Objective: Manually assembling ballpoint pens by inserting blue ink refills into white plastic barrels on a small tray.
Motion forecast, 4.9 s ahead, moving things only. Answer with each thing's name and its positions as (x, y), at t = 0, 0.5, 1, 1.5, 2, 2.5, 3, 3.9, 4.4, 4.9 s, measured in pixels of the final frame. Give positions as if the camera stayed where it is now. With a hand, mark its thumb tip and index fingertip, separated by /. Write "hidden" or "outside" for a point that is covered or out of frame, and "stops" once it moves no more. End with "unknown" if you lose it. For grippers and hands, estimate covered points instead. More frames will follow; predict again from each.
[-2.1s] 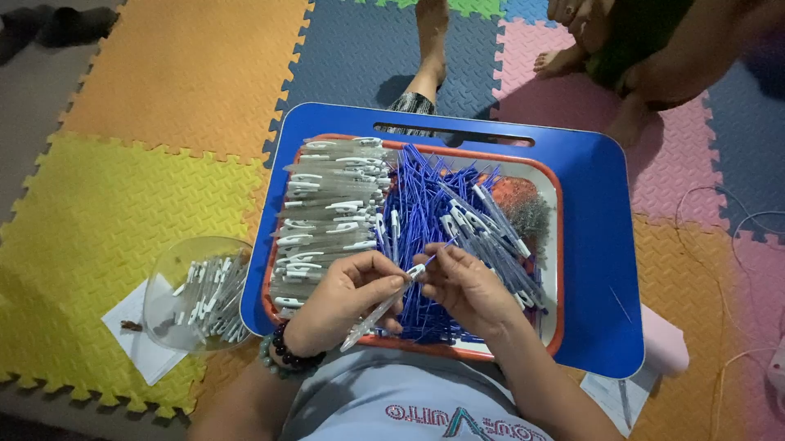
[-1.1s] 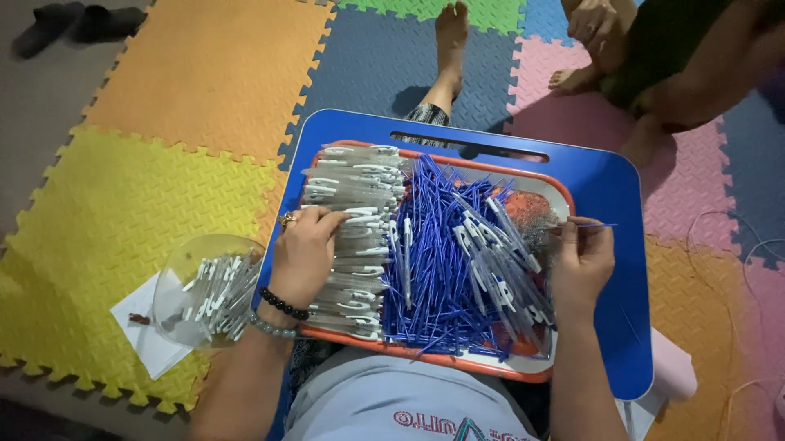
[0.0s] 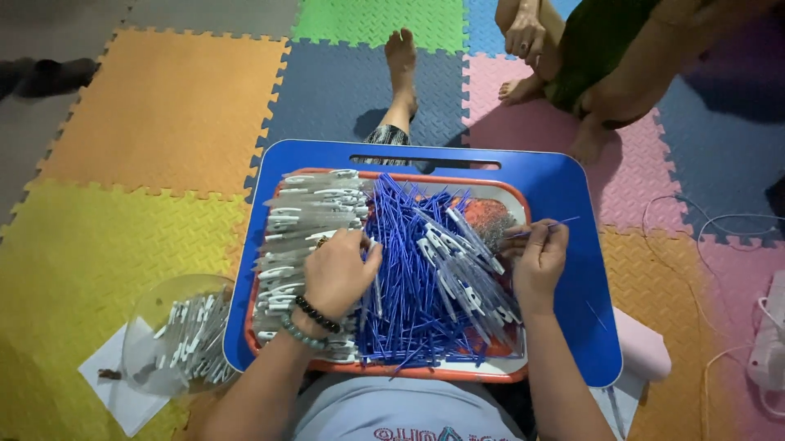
thin blue ink refill: (545, 227) (501, 256) (456, 267) (460, 276) (457, 292) hidden hidden hidden hidden hidden
clear pen barrel with white clip: (367, 279) (377, 285) (402, 301) (405, 295) (405, 296) (382, 292) (399, 322) (366, 315) (387, 327) (377, 338)
left hand: (382, 248)/(368, 253) (374, 266)/(371, 230) (408, 302)/(407, 251) (413, 291)/(409, 251) (409, 293)/(402, 254) (387, 286)/(382, 250) (405, 321)/(411, 284) (373, 308)/(380, 258) (404, 305)/(413, 306) (397, 312)/(401, 321)
right hand: (545, 224)/(532, 225) (455, 259)/(461, 254) (420, 279)/(423, 272) (418, 279)/(426, 274) (407, 281)/(418, 284) (411, 293)/(425, 239) (417, 263)/(421, 272) (405, 251)/(397, 226) (409, 278)/(392, 281) (412, 285)/(396, 282)

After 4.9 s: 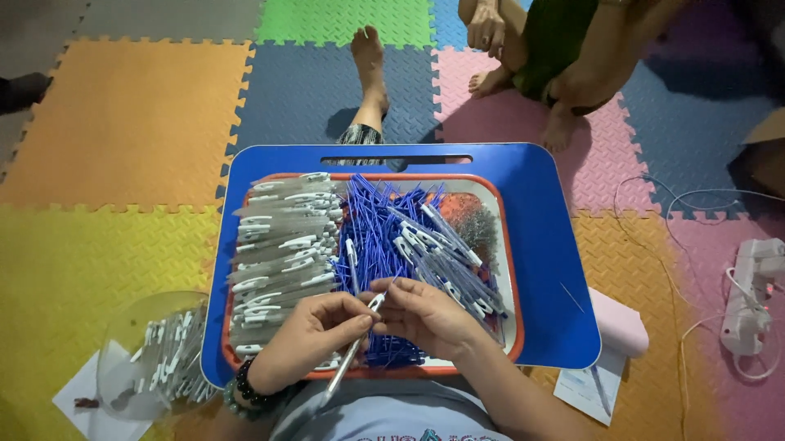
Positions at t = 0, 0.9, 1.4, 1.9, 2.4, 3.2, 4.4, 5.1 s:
thin blue ink refill: hidden (407, 276) (395, 274) (444, 243) (490, 215) (584, 147) hidden (530, 224)
clear pen barrel with white clip: (355, 347) (315, 337) (307, 334) (265, 292) hidden hidden hidden hidden
clear pen barrel with white clip: (353, 271) (353, 271) (353, 271) (353, 271) (353, 271) (353, 271) (355, 290) (350, 303)
left hand: (372, 319)/(377, 328) (329, 319)/(344, 300) (320, 319)/(336, 297) (269, 296)/(275, 282) (196, 265)/(196, 237) (225, 229)/(232, 198) (348, 282)/(344, 249) (347, 289)/(349, 258)
right hand: (388, 289)/(372, 287) (424, 257)/(413, 261) (400, 257)/(387, 260) (440, 221)/(445, 228) (475, 216)/(472, 210) (572, 142)/(554, 114) (375, 331)/(377, 306) (515, 245)/(489, 226)

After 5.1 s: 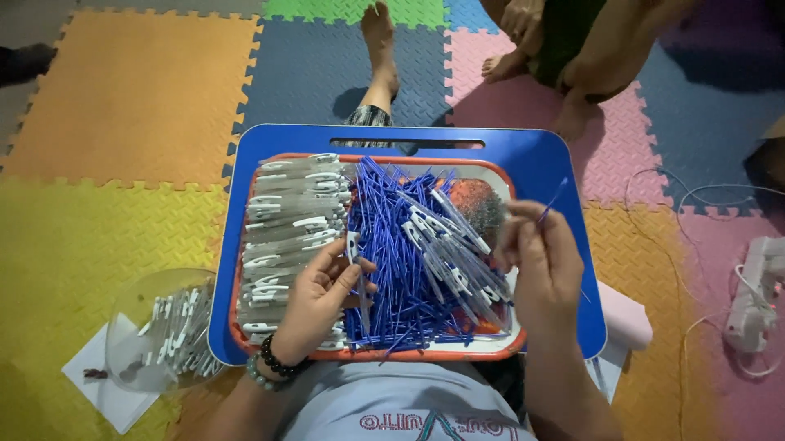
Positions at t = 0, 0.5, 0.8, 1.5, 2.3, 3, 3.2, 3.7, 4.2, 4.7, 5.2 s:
thin blue ink refill: (547, 206) (326, 330) (361, 293) (403, 281) (443, 269) (436, 286) (440, 284) (455, 255) (486, 228) (459, 226) (427, 265)
clear pen barrel with white clip: (359, 282) (350, 274) (358, 288) (367, 293) (390, 283) (388, 282) (387, 288) (387, 311) (351, 319) (349, 315) (348, 312)
left hand: (355, 268)/(357, 237) (354, 279)/(351, 240) (358, 281)/(352, 242) (369, 285)/(367, 246) (393, 278)/(394, 246) (390, 279)/(388, 243) (386, 279)/(381, 246) (391, 305)/(398, 274) (353, 314)/(368, 280) (352, 310)/(357, 257) (361, 288)/(368, 284)
right hand: (530, 227)/(503, 207) (354, 317)/(332, 293) (375, 281)/(370, 271) (418, 274)/(413, 265) (401, 273)/(406, 263) (394, 273)/(401, 272) (394, 274)/(399, 273) (401, 245)/(401, 253) (451, 196)/(442, 204) (413, 216)/(416, 216) (377, 266)/(362, 278)

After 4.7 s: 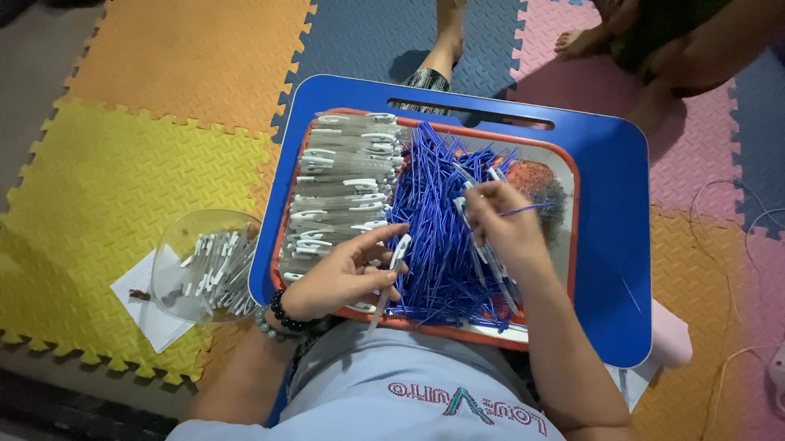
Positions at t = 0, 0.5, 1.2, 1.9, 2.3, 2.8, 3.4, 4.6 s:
thin blue ink refill: (518, 211) (476, 246) (594, 190) (587, 188) (580, 213) (514, 242) (491, 246) hidden
clear pen barrel with white clip: (389, 283) (388, 280) (340, 186) hidden hidden hidden hidden hidden
clear pen barrel with white clip: hidden hidden hidden (479, 229) (473, 238) (439, 252) (437, 255) (411, 270)
left hand: (394, 279)/(405, 226) (407, 259)/(414, 255) (333, 201)/(348, 190) (459, 203)/(465, 209) (454, 231)/(461, 218) (430, 210)/(442, 194) (433, 220)/(443, 200) (424, 245)/(423, 204)
right hand: (470, 193)/(472, 194) (423, 239)/(405, 248) (544, 186)/(547, 184) (562, 194)/(559, 199) (535, 213)/(535, 220) (469, 239)/(477, 231) (443, 247)/(454, 238) (432, 221)/(431, 226)

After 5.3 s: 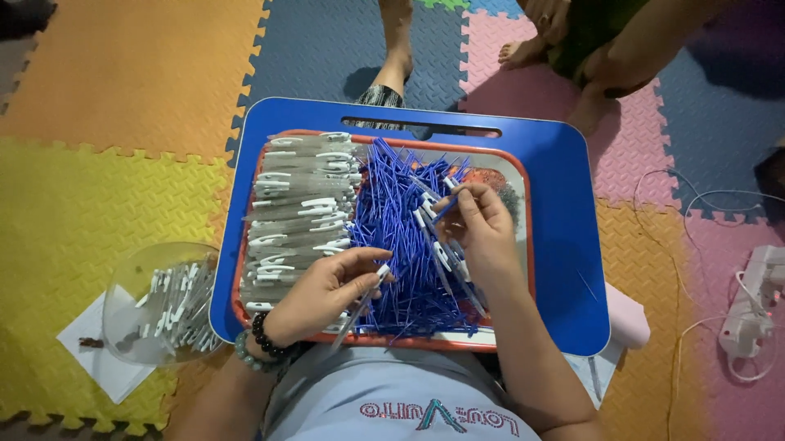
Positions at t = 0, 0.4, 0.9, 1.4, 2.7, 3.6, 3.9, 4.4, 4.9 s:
thin blue ink refill: hidden hidden hidden hidden (546, 188) (561, 197) (520, 219) (467, 240) (454, 265)
clear pen barrel with white clip: (362, 305) (368, 316) (387, 313) (373, 284) (306, 201) hidden hidden hidden hidden
clear pen barrel with white clip: hidden hidden hidden hidden hidden (471, 280) (426, 258) (396, 271) (402, 272)
left hand: (377, 277)/(388, 252) (383, 264)/(395, 251) (393, 266)/(406, 259) (381, 265)/(395, 269) (303, 206)/(299, 194) (456, 263)/(461, 266) (425, 259)/(430, 239) (394, 234)/(402, 220) (401, 237)/(406, 227)
right hand: (465, 192)/(456, 194) (414, 235)/(400, 226) (398, 250)/(394, 262) (413, 236)/(401, 237) (537, 185)/(533, 187) (539, 191)/(542, 191) (471, 226)/(479, 220) (418, 249)/(427, 239) (406, 263)/(413, 257)

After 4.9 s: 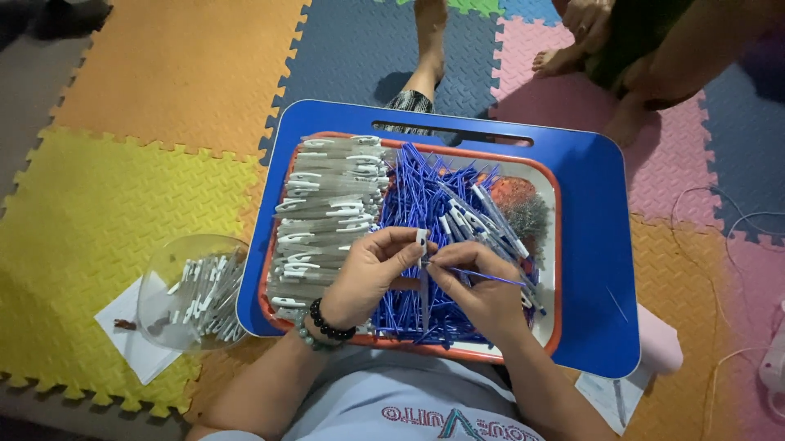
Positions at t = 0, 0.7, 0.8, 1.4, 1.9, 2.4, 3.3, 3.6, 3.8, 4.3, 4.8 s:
thin blue ink refill: (476, 274) (472, 287) (475, 260) hidden hidden hidden (442, 245) (566, 203) (575, 206) (584, 209) hidden
clear pen barrel with white clip: (423, 278) (417, 271) (407, 269) (413, 297) (390, 303) (394, 295) (382, 308) (311, 213) (312, 213) hidden hidden
left hand: (424, 243)/(429, 233) (415, 237)/(414, 228) (403, 232)/(405, 223) (427, 271)/(433, 259) (405, 268)/(414, 243) (406, 249)/(414, 251) (388, 256)/(400, 245) (288, 203)/(280, 190) (289, 206)/(281, 202) (296, 216)/(284, 207) (349, 218)/(346, 211)
right hand: (427, 269)/(435, 263) (413, 258)/(420, 260) (430, 262)/(442, 240) (436, 242)/(436, 248) (467, 219)/(461, 225) (425, 245)/(406, 247) (459, 229)/(447, 232) (531, 204)/(540, 203) (556, 201)/(556, 205) (567, 205)/(563, 207) (481, 252)/(490, 244)

